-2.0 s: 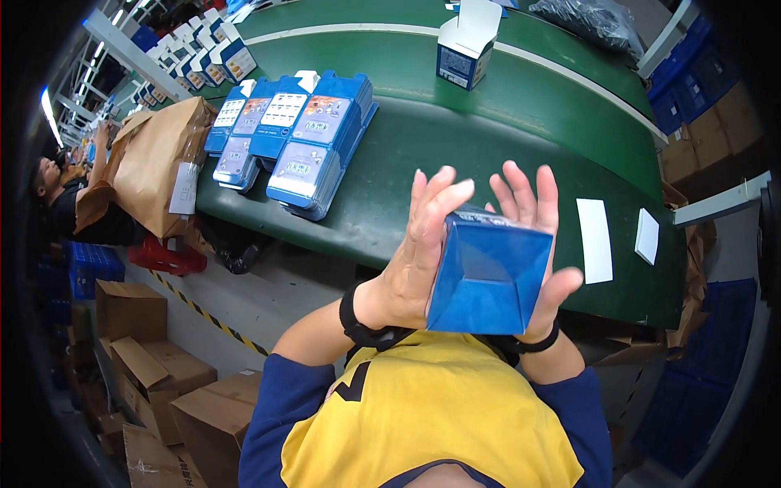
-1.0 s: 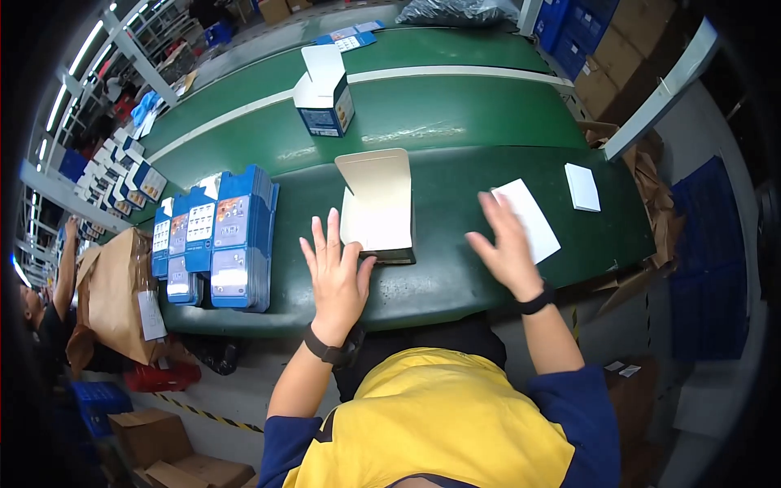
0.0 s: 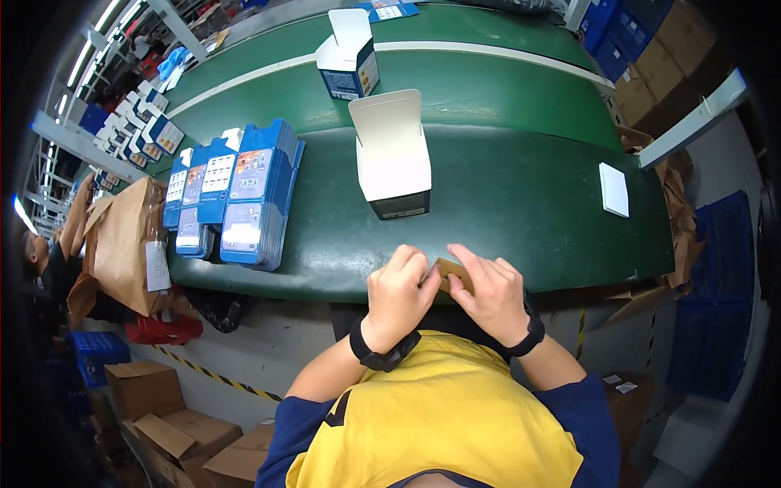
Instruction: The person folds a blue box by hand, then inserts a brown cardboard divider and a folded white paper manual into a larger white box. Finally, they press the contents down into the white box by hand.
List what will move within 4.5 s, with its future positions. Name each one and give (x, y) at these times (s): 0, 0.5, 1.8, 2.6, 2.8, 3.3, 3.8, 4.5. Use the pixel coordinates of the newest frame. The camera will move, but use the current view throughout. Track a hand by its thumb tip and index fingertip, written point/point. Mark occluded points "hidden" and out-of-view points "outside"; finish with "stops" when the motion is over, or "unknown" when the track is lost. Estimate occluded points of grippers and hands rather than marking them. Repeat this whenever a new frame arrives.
white and brown cardboard insert: (451, 274) (470, 255) (499, 256) (478, 271) (474, 290) (455, 301) (442, 292) (437, 249)
left hand: (435, 271)/(421, 277) (443, 260)/(442, 245) (454, 242)/(454, 209) (448, 287)/(452, 268) (445, 308)/(452, 298) (437, 289)/(437, 280) (428, 275)/(426, 269) (420, 278)/(394, 203)
right hand: (460, 277)/(454, 244) (481, 268)/(486, 229) (538, 249)/(527, 247) (520, 259)/(514, 254) (493, 293)/(513, 235) (473, 279)/(462, 248) (476, 271)/(478, 267) (476, 222)/(438, 188)

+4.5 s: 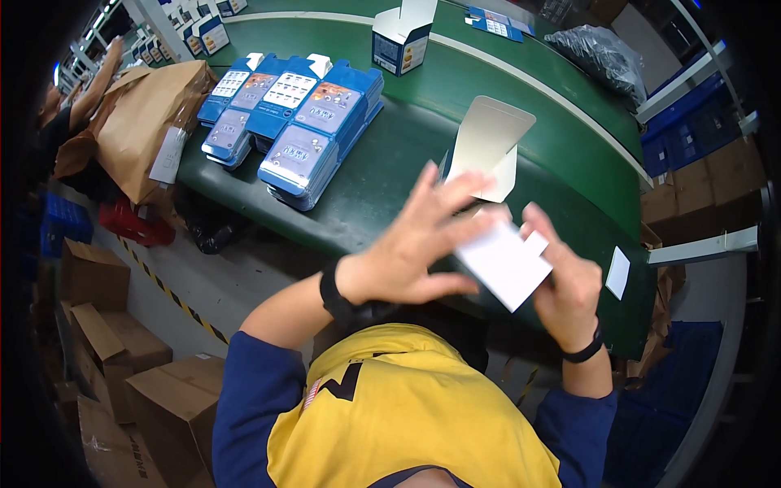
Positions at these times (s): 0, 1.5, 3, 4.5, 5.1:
blue carton with white interior: (482, 168) (474, 204) (468, 213) (460, 219) (461, 229)
white and brown cardboard insert: (504, 261) (486, 172) (459, 213) (448, 230) (453, 227)
left hand: (467, 280)/(493, 206) (475, 237)/(453, 150) (454, 247)/(450, 165) (445, 254)/(445, 171) (447, 270)/(449, 185)
right hand: (536, 251)/(533, 212) (489, 209)/(479, 194) (490, 223)/(453, 229) (466, 231)/(460, 225) (452, 249)/(450, 236)

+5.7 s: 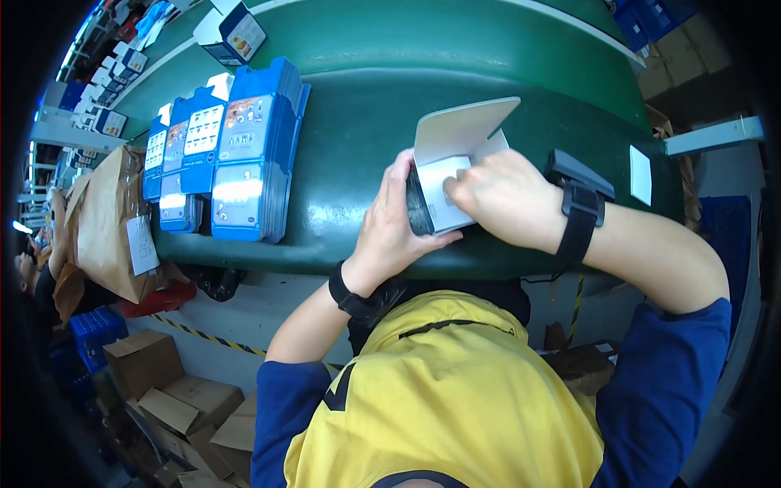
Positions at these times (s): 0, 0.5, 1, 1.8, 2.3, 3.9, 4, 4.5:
blue carton with white interior: (449, 189) (447, 193) (452, 187) (455, 184) (453, 183) (455, 183) (456, 184) (460, 164)
white and brown cardboard insert: (444, 190) (442, 202) (457, 194) (451, 193) (455, 196) (456, 198) (459, 197) (448, 176)
left hand: (451, 235)/(412, 150) (452, 231)/(406, 143) (453, 231)/(412, 144) (458, 227)/(414, 143) (461, 224)/(417, 143) (458, 231)/(414, 148) (458, 230)/(415, 148) (424, 225)/(399, 131)
right hand: (470, 201)/(471, 196) (442, 180)/(433, 174) (466, 176)/(451, 169) (471, 187)/(450, 172) (465, 198)/(444, 169) (472, 186)/(456, 171) (480, 180)/(467, 164) (469, 212)/(477, 116)

